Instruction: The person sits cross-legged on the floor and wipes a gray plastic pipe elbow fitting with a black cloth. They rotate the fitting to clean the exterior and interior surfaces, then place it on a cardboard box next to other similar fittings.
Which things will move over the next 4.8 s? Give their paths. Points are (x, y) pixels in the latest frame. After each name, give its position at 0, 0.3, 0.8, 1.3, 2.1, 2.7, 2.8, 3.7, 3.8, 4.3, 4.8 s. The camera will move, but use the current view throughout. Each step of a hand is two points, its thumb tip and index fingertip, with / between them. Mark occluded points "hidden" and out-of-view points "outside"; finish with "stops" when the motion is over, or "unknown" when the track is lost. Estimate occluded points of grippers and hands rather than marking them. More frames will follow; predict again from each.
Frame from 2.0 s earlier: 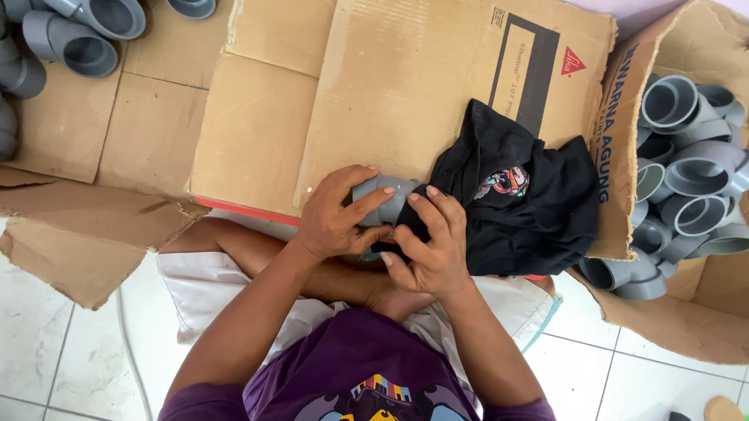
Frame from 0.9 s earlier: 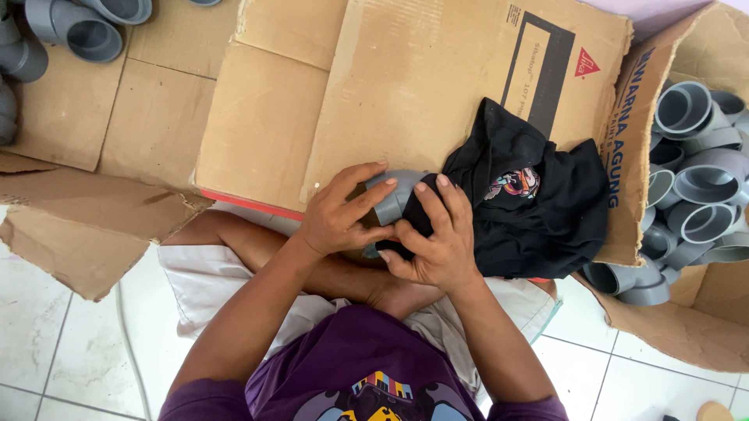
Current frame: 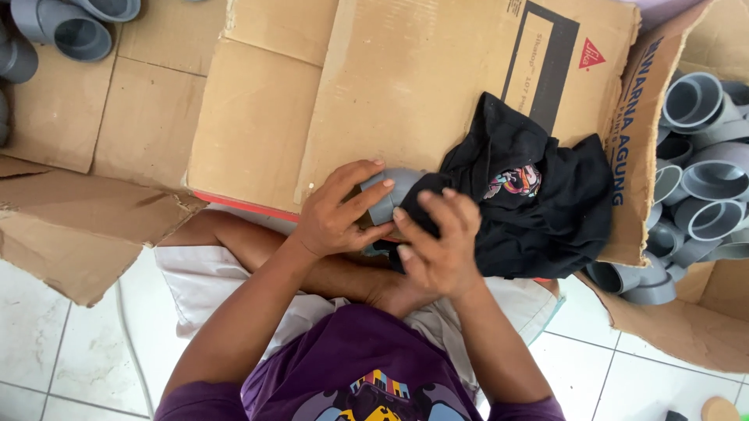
gray plastic pipe elbow: (396, 194) (397, 195) (393, 192) (397, 194) (392, 186) (397, 186) (399, 185) (412, 186) (415, 189) (407, 187) (400, 194)
black cloth with colorful print: (527, 196) (528, 195) (522, 195) (520, 197) (520, 208) (527, 213) (527, 212) (527, 225) (530, 220) (531, 214) (526, 221)
left hand: (399, 219)/(394, 184) (399, 226)/(395, 186) (395, 219)/(393, 184) (397, 218)/(391, 181) (392, 210)/(387, 173) (394, 207)/(393, 167) (396, 207)/(395, 169) (400, 219)/(398, 175) (401, 221)/(398, 172) (395, 208)/(402, 183) (399, 211)/(389, 183)
right hand: (401, 251)/(395, 217) (417, 214)/(419, 198) (399, 215)/(393, 216) (442, 186)/(425, 164) (409, 223)/(419, 168) (422, 217)/(420, 177) (428, 208)/(423, 183) (396, 220)/(390, 204) (409, 229)/(398, 216) (434, 224)/(443, 204) (412, 234)/(416, 218)

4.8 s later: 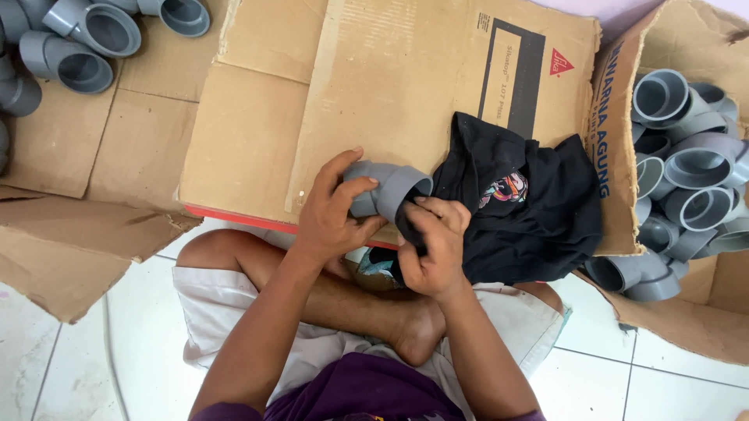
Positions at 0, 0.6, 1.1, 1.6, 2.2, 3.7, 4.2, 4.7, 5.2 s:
gray plastic pipe elbow: (389, 191) (382, 201) (374, 186) (373, 181) (366, 188) (372, 198) (359, 215) (355, 190) (354, 190)
black cloth with colorful print: (515, 205) (514, 209) (518, 205) (504, 202) (505, 206) (503, 212) (497, 220) (499, 214) (501, 211)
left hand: (390, 209)/(377, 179) (390, 220)/(358, 182) (393, 197)/(379, 172) (382, 191)/(388, 166) (387, 207)/(368, 168) (374, 213)/(362, 195) (366, 241)/(382, 210) (350, 208)/(364, 193) (352, 221)/(376, 200)
right hand: (403, 229)/(406, 211) (414, 216)/(402, 215) (466, 201)/(446, 197) (404, 227)/(381, 213) (401, 216)/(387, 191) (398, 221)/(370, 208) (380, 243)/(362, 229) (374, 232)/(351, 214) (379, 224)/(359, 214)

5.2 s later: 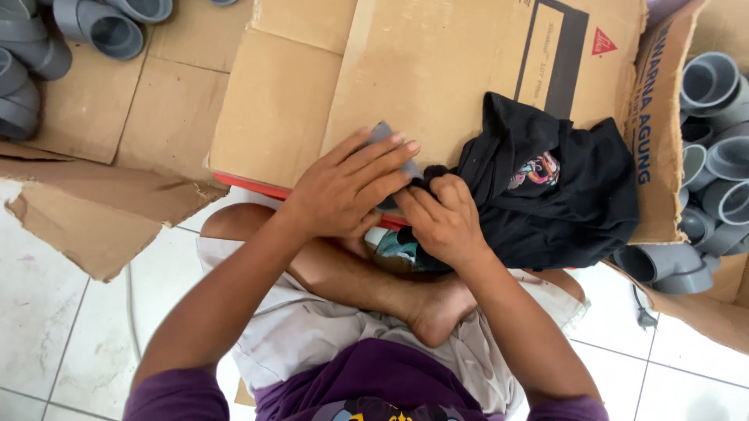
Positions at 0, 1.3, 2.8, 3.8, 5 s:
gray plastic pipe elbow: (390, 161) (384, 158) (354, 173) (384, 156) (384, 154)
black cloth with colorful print: (543, 188) (537, 192) (516, 196) (525, 187) (528, 187)
left hand: (385, 194)/(413, 172) (403, 183)/(388, 134) (343, 181)/(351, 143) (390, 174)/(397, 134) (399, 189)/(385, 150)
right hand: (412, 198)/(393, 187) (406, 194)/(394, 177) (370, 198)/(361, 194) (404, 182)/(387, 179) (408, 197)/(390, 195)

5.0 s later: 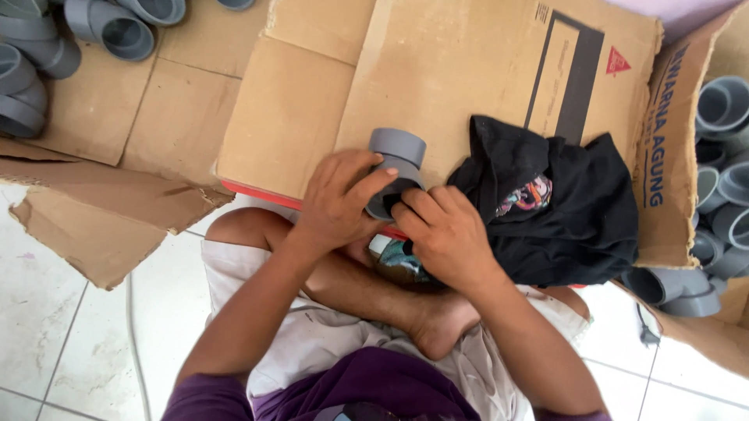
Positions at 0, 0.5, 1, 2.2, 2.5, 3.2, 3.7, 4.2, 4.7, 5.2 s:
gray plastic pipe elbow: (394, 171) (388, 169) (390, 172) (381, 163) (384, 159) (399, 129) (363, 131) (390, 149) (396, 158) (402, 162)
black cloth with colorful print: (541, 209) (538, 207) (538, 213) (533, 213) (524, 207) (533, 211) (529, 209) stops
left hand: (408, 205)/(396, 167) (385, 186)/(398, 163) (410, 195)/(399, 161) (401, 184)/(397, 153) (407, 195)/(407, 164) (410, 177)/(435, 175) (374, 147)/(402, 141) (405, 186)/(416, 157) (386, 187)/(371, 135) (409, 192)/(377, 156)
right hand: (417, 215)/(399, 212) (403, 215)/(385, 207) (461, 209)/(451, 201) (429, 226)/(408, 207) (407, 202)/(432, 196) (450, 198)/(452, 181) (454, 201)/(466, 198) (420, 194)/(426, 184) (433, 197)/(429, 169) (432, 191)/(438, 184)

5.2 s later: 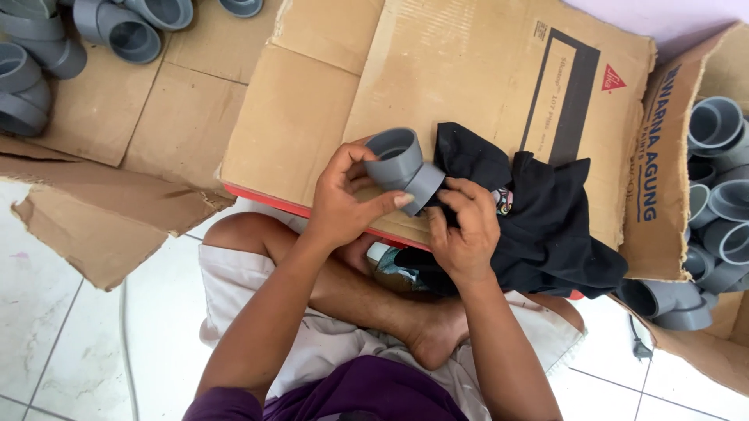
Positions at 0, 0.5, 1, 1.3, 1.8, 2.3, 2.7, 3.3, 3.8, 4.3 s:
gray plastic pipe elbow: (404, 170) (412, 188) (401, 183) (431, 191) (416, 191) (423, 189) (412, 198) (411, 198) (406, 189) (425, 186)
black cloth with colorful print: (523, 218) (524, 220) (528, 221) (530, 225) stops
left hand: (410, 199)/(379, 163) (395, 195)/(404, 153) (405, 190)/(381, 144) (417, 230)/(414, 159) (395, 240)/(407, 149) (400, 192)/(420, 175) (406, 196)/(386, 159) (401, 227)/(403, 150) (387, 187)/(366, 148) (385, 198)/(422, 180)
right hand: (432, 199)/(438, 192) (447, 197)/(461, 200) (433, 220)/(438, 199) (455, 201)/(461, 203) (453, 211)/(476, 199) (457, 209)/(475, 214) (447, 213)/(452, 227) (450, 211)/(472, 222) (446, 207)/(465, 220) (458, 206)/(478, 217)

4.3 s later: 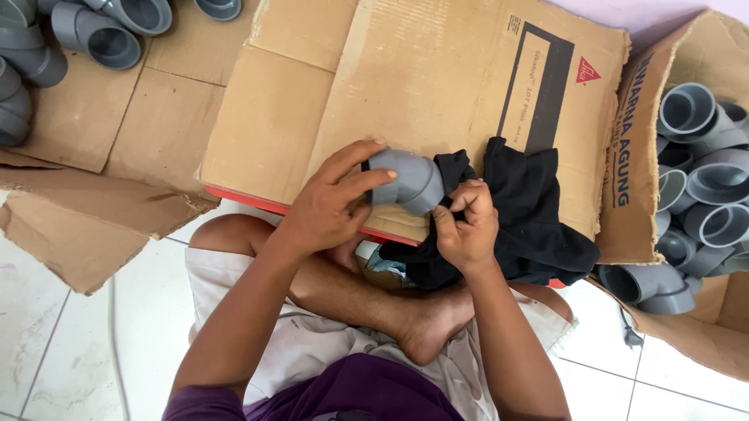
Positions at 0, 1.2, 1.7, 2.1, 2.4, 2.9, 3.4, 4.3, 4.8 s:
gray plastic pipe elbow: (404, 180) (395, 190) (402, 176) (393, 197) (395, 182) (387, 184) (392, 177) (367, 158) (370, 153)
left hand: (363, 194)/(397, 174) (366, 213)/(379, 161) (386, 204)/(390, 143) (380, 226)/(376, 161) (377, 188)/(393, 177) (386, 208)/(378, 145) (389, 203)/(373, 140) (364, 185)/(341, 134) (388, 186)/(350, 145)
right hand: (439, 200)/(458, 210) (433, 222)/(437, 155) (441, 203)/(456, 183) (444, 197)/(435, 194) (432, 203)/(437, 180) (426, 201)/(427, 181) (440, 191)/(439, 179) (471, 182)/(458, 179) (417, 168)/(414, 142)

